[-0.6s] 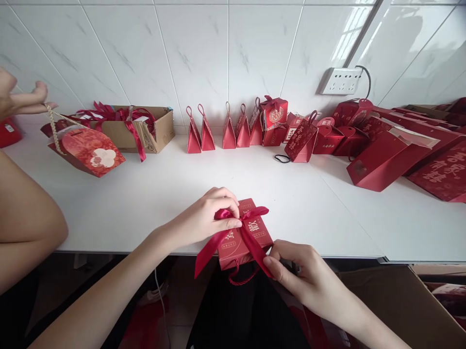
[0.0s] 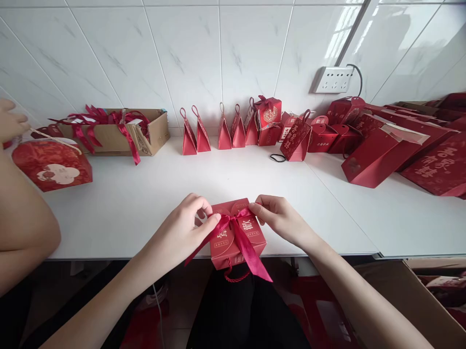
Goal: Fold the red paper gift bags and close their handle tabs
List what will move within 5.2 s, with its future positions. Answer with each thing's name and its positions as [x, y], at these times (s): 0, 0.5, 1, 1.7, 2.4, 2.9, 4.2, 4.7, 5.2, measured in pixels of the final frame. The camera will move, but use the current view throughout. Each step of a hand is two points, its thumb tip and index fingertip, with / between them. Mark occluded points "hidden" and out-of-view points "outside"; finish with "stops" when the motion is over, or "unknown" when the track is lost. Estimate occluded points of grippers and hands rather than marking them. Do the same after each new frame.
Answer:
red gift box with satin ribbon bow: [235, 234] [235, 223] [238, 229] [243, 233] [244, 234] [241, 236] [241, 234] [236, 234] [242, 232]
left hand: [219, 213]/[208, 222] [222, 213]/[214, 223] [218, 214]/[212, 224] [237, 222]/[236, 228] [239, 221]/[237, 228] [223, 211]/[211, 229] [220, 217]/[209, 234] [220, 218]/[206, 233] [224, 216]/[234, 216]
right hand: [244, 202]/[260, 218] [207, 289]/[212, 257] [211, 272]/[205, 258] [245, 281]/[230, 287] [249, 303]/[231, 308] [260, 199]/[275, 223] [264, 224]/[257, 213] [242, 233]/[233, 233] [237, 272]/[224, 268]

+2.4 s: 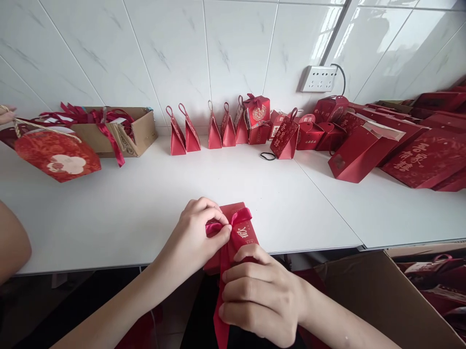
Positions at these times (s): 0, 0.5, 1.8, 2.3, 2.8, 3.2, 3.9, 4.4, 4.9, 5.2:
left hand: [227, 222]/[226, 230] [210, 213]/[199, 232] [208, 220]/[196, 238] [208, 221]/[194, 237] [211, 219]/[222, 218] [221, 227]/[231, 227] [224, 222]/[230, 223] [210, 212]/[190, 235] [206, 217]/[196, 239] [196, 209]/[198, 231]
right hand: [235, 310]/[217, 315] [248, 199]/[264, 223] [251, 225]/[244, 214] [229, 236]/[220, 236] [224, 276]/[211, 274] [279, 284]/[287, 309] [269, 263]/[277, 292] [243, 198]/[257, 223] [249, 202]/[258, 224] [270, 235]/[256, 205]

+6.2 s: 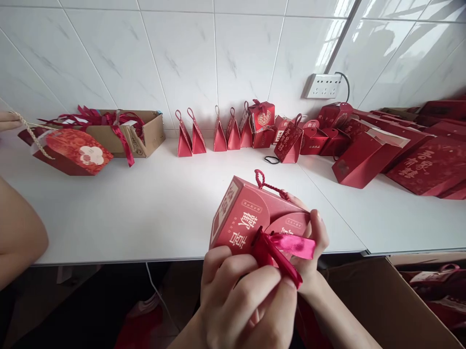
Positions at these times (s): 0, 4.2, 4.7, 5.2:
red gift box with satin ribbon bow: [258, 228] [273, 233] [366, 206] [358, 225]
left hand: [273, 274]/[292, 289] [240, 230]/[244, 234] [263, 243]/[283, 224] [256, 241]/[281, 224]
right hand: [266, 254]/[320, 212] [266, 258]/[324, 214] [424, 213]/[360, 201] [412, 242]/[351, 207]

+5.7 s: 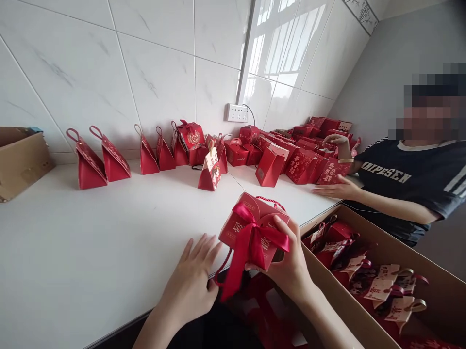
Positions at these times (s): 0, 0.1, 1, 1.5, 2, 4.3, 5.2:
red gift box with satin ribbon bow: [255, 231] [253, 234] [257, 254] [337, 239] [359, 244] hidden hidden
cartoon couple gift bag with gold handle: [210, 171] [210, 171] [210, 171] [210, 171] [210, 171] [193, 179] [178, 218]
left hand: [205, 275]/[223, 244] [202, 263]/[218, 241] [249, 276]/[262, 279] [221, 252]/[241, 233] [221, 250]/[240, 232] [190, 246]/[202, 229] [163, 197]/[162, 202]
right hand: [248, 254]/[278, 217] [246, 257]/[272, 220] [257, 274]/[276, 236] [360, 240]/[331, 236] [363, 252]/[378, 238] [193, 179]/[188, 176] [182, 188]/[177, 190]

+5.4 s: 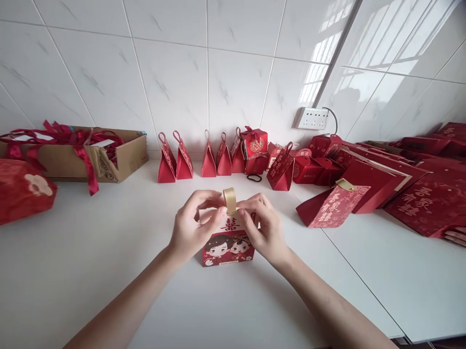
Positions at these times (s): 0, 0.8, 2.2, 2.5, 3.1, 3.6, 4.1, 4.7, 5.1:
cartoon couple gift bag with gold handle: [228, 240] [229, 246] [229, 248] [229, 247] [229, 247] [269, 189] [255, 208] [232, 198] [236, 203]
left hand: [225, 208]/[220, 199] [225, 212]/[237, 208] [225, 218]/[238, 204] [225, 220]/[238, 205] [227, 218]/[239, 206] [242, 228]/[223, 184] [234, 228]/[216, 187] [220, 198]/[225, 201] [227, 211]/[225, 193]
right hand: [242, 211]/[234, 213] [239, 216]/[231, 217] [239, 218]/[234, 218] [238, 219]/[235, 221] [238, 218]/[235, 222] [300, 181]/[304, 190] [287, 189]/[280, 194] [258, 198]/[266, 203] [256, 196]/[261, 204]

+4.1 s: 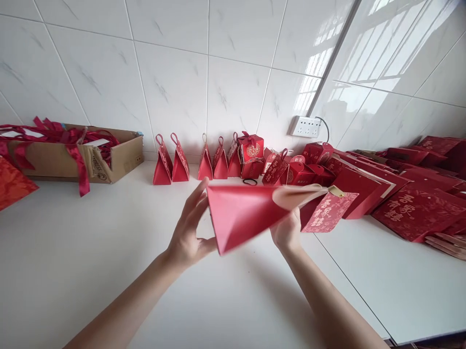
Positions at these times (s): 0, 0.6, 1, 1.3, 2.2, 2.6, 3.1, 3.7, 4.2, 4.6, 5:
cartoon couple gift bag with gold handle: [251, 211] [228, 202] [232, 207] [247, 203] [239, 229] [225, 247] stops
left hand: [230, 231]/[214, 191] [218, 201]/[222, 204] [224, 214]/[222, 196] [233, 219]/[226, 194] [223, 214]/[215, 192] [225, 219]/[225, 214] [224, 220]/[228, 219] [224, 220]/[238, 215] stops
right hand: [282, 194]/[276, 198] [254, 202]/[262, 207] [252, 200]/[257, 208] [273, 186]/[257, 190] [255, 200]/[255, 213] [235, 222]/[234, 219] [235, 219]/[233, 223] stops

